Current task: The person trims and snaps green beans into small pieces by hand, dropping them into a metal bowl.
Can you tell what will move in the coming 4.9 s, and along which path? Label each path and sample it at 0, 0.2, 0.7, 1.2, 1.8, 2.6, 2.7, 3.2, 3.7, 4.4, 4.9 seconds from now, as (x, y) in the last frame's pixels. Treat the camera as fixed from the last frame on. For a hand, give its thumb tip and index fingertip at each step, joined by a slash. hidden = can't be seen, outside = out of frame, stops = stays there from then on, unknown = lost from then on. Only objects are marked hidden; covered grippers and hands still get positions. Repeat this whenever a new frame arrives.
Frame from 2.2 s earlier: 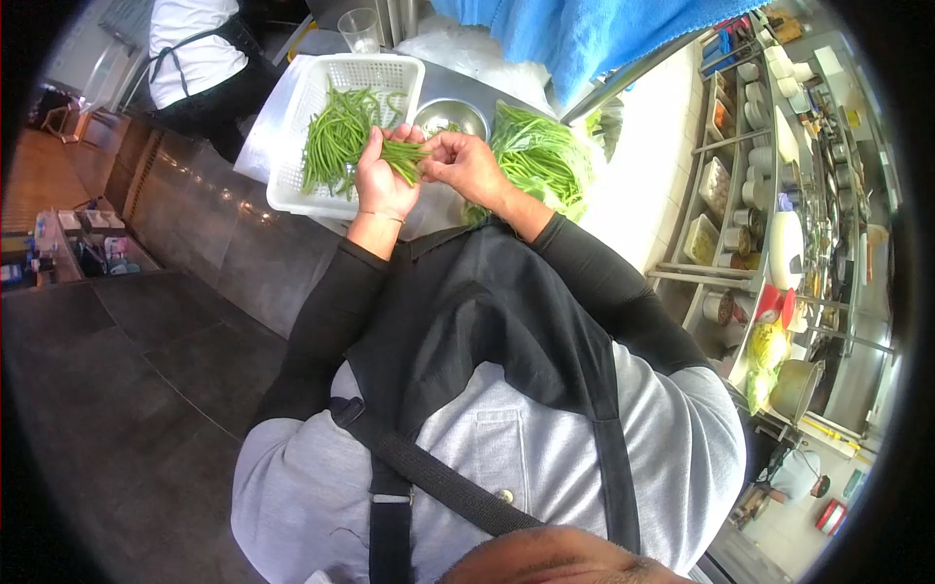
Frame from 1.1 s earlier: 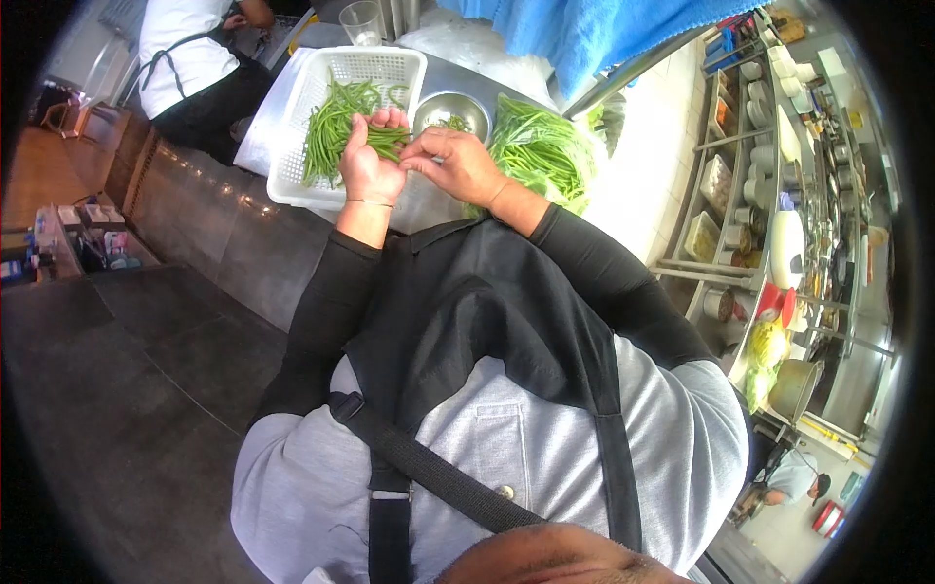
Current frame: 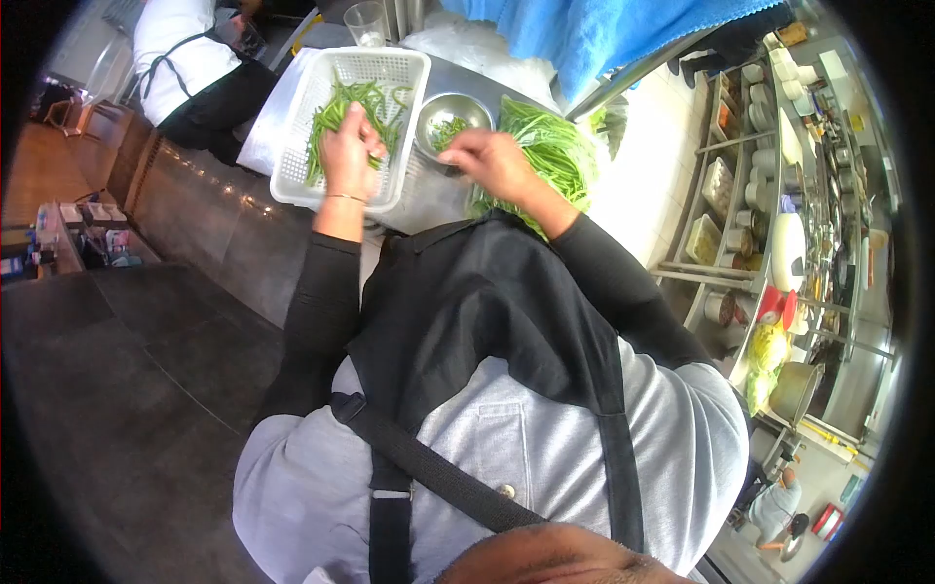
bunch of green beans: (355, 131) (321, 106) hidden hidden hidden hidden hidden hidden hidden hidden hidden
bunch of green beans: hidden hidden hidden hidden hidden hidden hidden (573, 150) (520, 134) (513, 129) (521, 154)
left hand: (355, 104)/(361, 120) (337, 86)/(338, 94) (490, 181)/(503, 151) (509, 202)/(509, 199) (508, 205)/(513, 198) (509, 207)/(516, 197) (508, 204)/(512, 199) (532, 184)/(528, 167) (521, 111)/(533, 118) (517, 116)/(523, 130) (540, 167)/(529, 176)
right hand: (446, 164)/(450, 158) (523, 133)/(527, 138) (565, 187)/(567, 176) (524, 198)/(526, 159) (515, 189)/(532, 176) (525, 190)/(536, 175) (530, 180)/(537, 170) (581, 137)/(576, 132) (515, 134)/(508, 124) (564, 112)/(546, 115) (610, 96)/(593, 96)

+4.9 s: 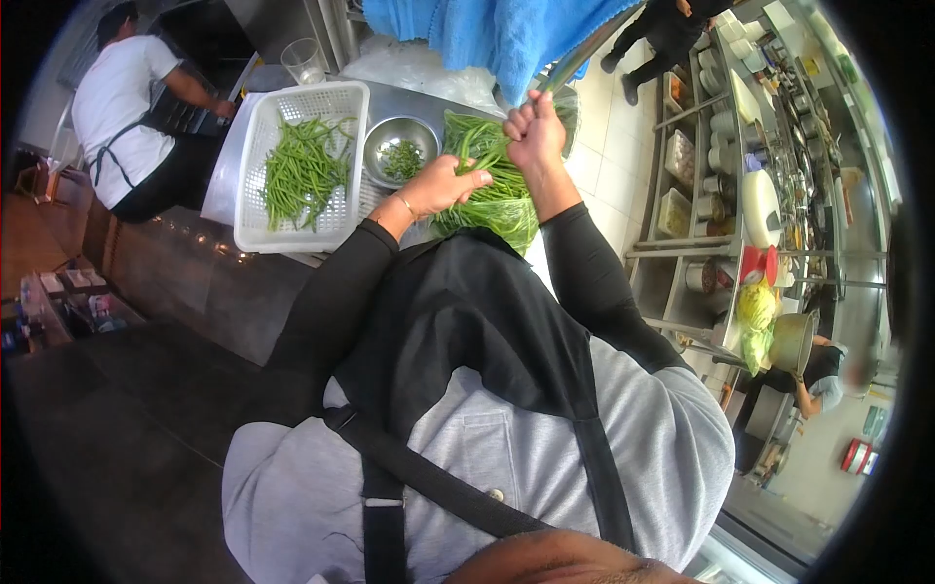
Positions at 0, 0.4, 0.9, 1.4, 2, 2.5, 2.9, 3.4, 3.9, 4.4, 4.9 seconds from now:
bunch of green beans: (466, 168) (448, 143) (451, 151) (442, 186) (420, 176) (391, 172) (384, 173) (363, 159) (329, 145) (320, 142) (352, 170)
left hand: (487, 177)/(478, 188) (464, 135)/(473, 133) (468, 157)/(465, 158) (456, 185)/(470, 188) (429, 181)/(427, 167) (407, 185)/(407, 190) (399, 181)/(393, 199) (376, 160)/(372, 177) (318, 112)/(335, 109) (298, 100)/(314, 105) (358, 136)/(370, 145)
right hand: (547, 92)/(530, 96) (485, 118)/(469, 126) (466, 128)/(454, 130) (497, 143)/(481, 138) (444, 177)/(443, 177) (424, 167)/(421, 166) (410, 168)/(412, 171) (381, 153)/(384, 147) (383, 146)/(366, 168) (352, 168)/(346, 178) (401, 157)/(401, 152)

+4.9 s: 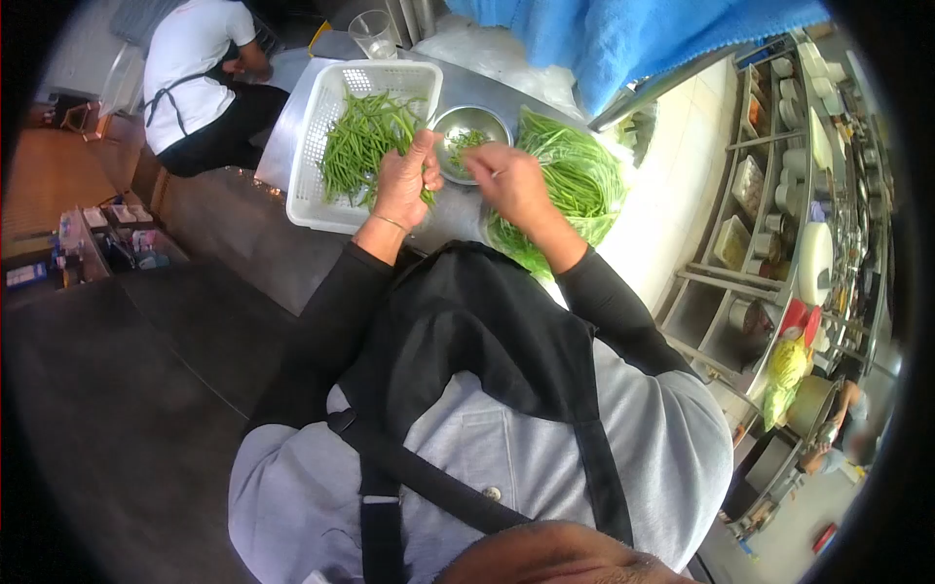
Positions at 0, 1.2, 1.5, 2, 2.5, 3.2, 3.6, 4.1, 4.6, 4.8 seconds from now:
bunch of green beans: (415, 166) (418, 165) (425, 170) (433, 172) (431, 174) (435, 173) (433, 169) (438, 174) stops
left hand: (425, 132)/(437, 141) (445, 167)/(438, 190) (451, 179)/(445, 199) (455, 177)/(449, 194) (455, 183)/(441, 201) (463, 182)/(449, 200) (455, 179)/(450, 190) (454, 189)/(441, 200) (455, 188)/(443, 189) (452, 192)/(440, 193)
right hand: (469, 162)/(469, 155) (468, 147)/(463, 132) (451, 146)/(452, 141) (465, 142)/(467, 137) (452, 172)/(453, 163) (449, 167)/(449, 163) (444, 159)/(441, 162) (452, 156)/(449, 152) (461, 148)/(461, 146) (453, 164)/(456, 161)

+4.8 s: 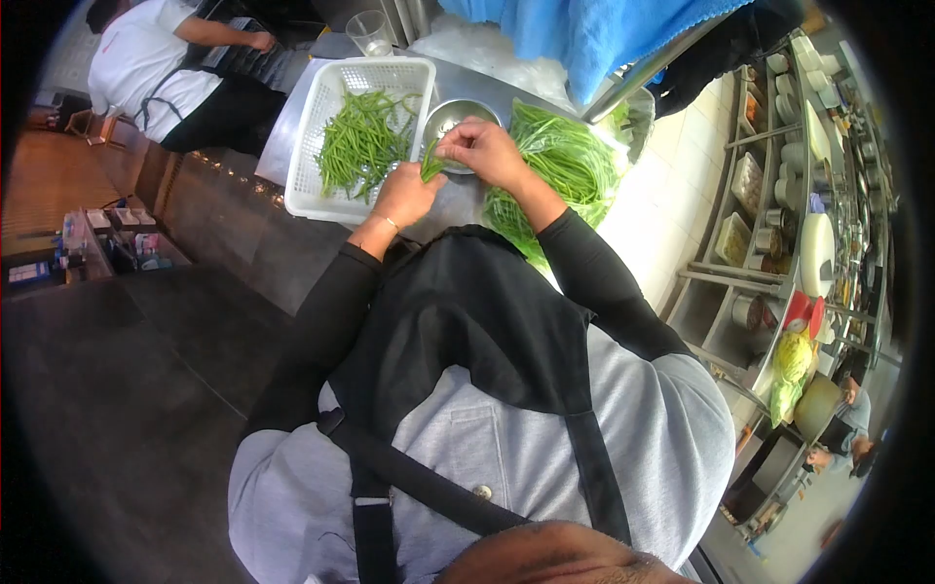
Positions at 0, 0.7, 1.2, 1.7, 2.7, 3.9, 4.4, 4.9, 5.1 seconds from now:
left hand: (445, 179)/(433, 181) (435, 180)/(423, 177) (419, 176)/(418, 173) (433, 178)/(423, 178) (430, 177)/(414, 181) (443, 172)/(427, 178) stops
right hand: (444, 150)/(447, 148) (466, 130)/(464, 116) (447, 163)/(448, 164) (431, 156)/(440, 150) (437, 167)/(437, 154) (440, 158)/(441, 157) (437, 160)/(436, 167) stops

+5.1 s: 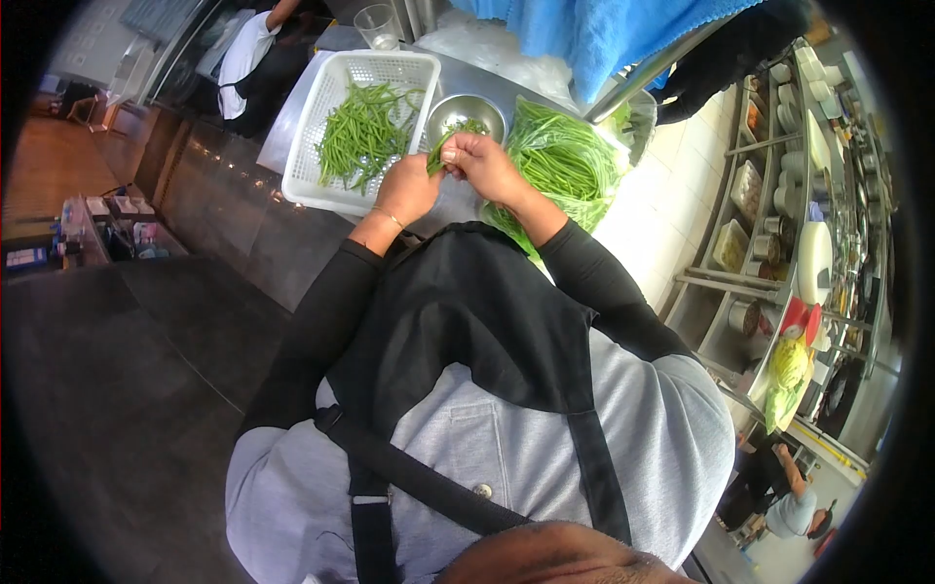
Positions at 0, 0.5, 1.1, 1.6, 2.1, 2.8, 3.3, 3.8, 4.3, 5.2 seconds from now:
bunch of green beans: (432, 161) (408, 161) (415, 157) (429, 168) (415, 164) (421, 166) (426, 160) (431, 154) (423, 158) (409, 163)
left hand: (446, 167)/(434, 169) (435, 153)/(438, 162) (446, 161)/(458, 146) (450, 180)/(455, 183) (438, 158)/(441, 175) (447, 174)/(450, 174) (446, 173)/(443, 180) (450, 157)/(454, 166) (450, 176)/(454, 165) (416, 140)/(431, 131)
right hand: (441, 152)/(442, 163) (475, 132)/(455, 107) (468, 126)/(453, 104) (448, 159)/(443, 150) (433, 140)/(436, 137) (436, 160)/(428, 142) (445, 151)/(443, 143) (460, 122)/(456, 123) (433, 162)/(431, 149) (478, 119)/(484, 109)

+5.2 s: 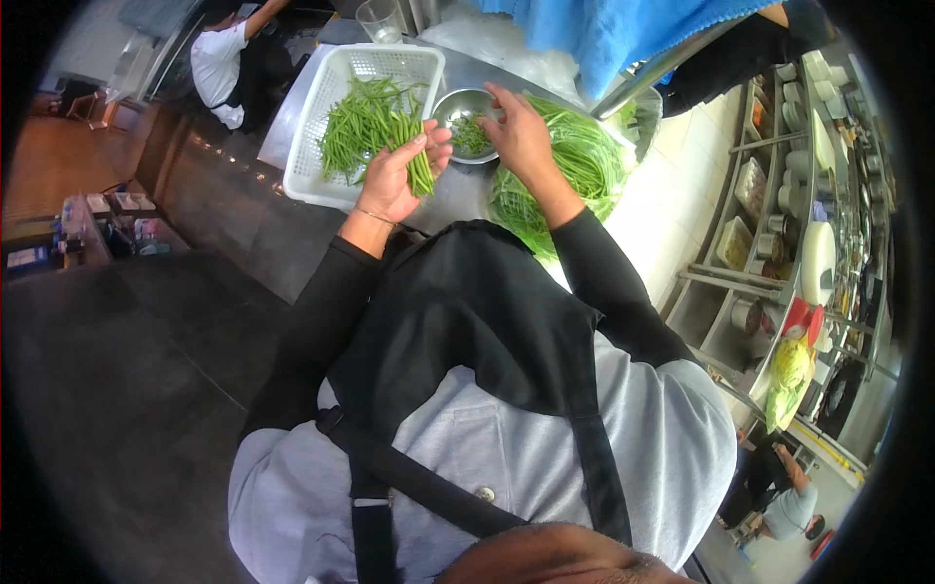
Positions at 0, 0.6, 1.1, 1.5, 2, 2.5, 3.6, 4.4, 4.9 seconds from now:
bunch of green beans: (413, 161) (407, 155) (407, 155) (410, 154) (402, 150) (405, 149) (402, 150) (404, 151) (385, 142)
left hand: (420, 137)/(436, 128) (394, 128)/(405, 120) (388, 128)/(398, 120) (396, 128)/(403, 122) (378, 121)/(394, 114) (387, 122)/(400, 118) (379, 122)/(400, 113) (384, 122)/(396, 115) (358, 119)/(375, 114)
right hand: (485, 115)/(490, 105) (434, 165)/(436, 168) (433, 161)/(433, 166) (444, 156)/(449, 149) (425, 152)/(421, 147) (431, 152)/(430, 150) (425, 158)/(425, 150) (431, 162)/(436, 161) (437, 164)/(435, 151)

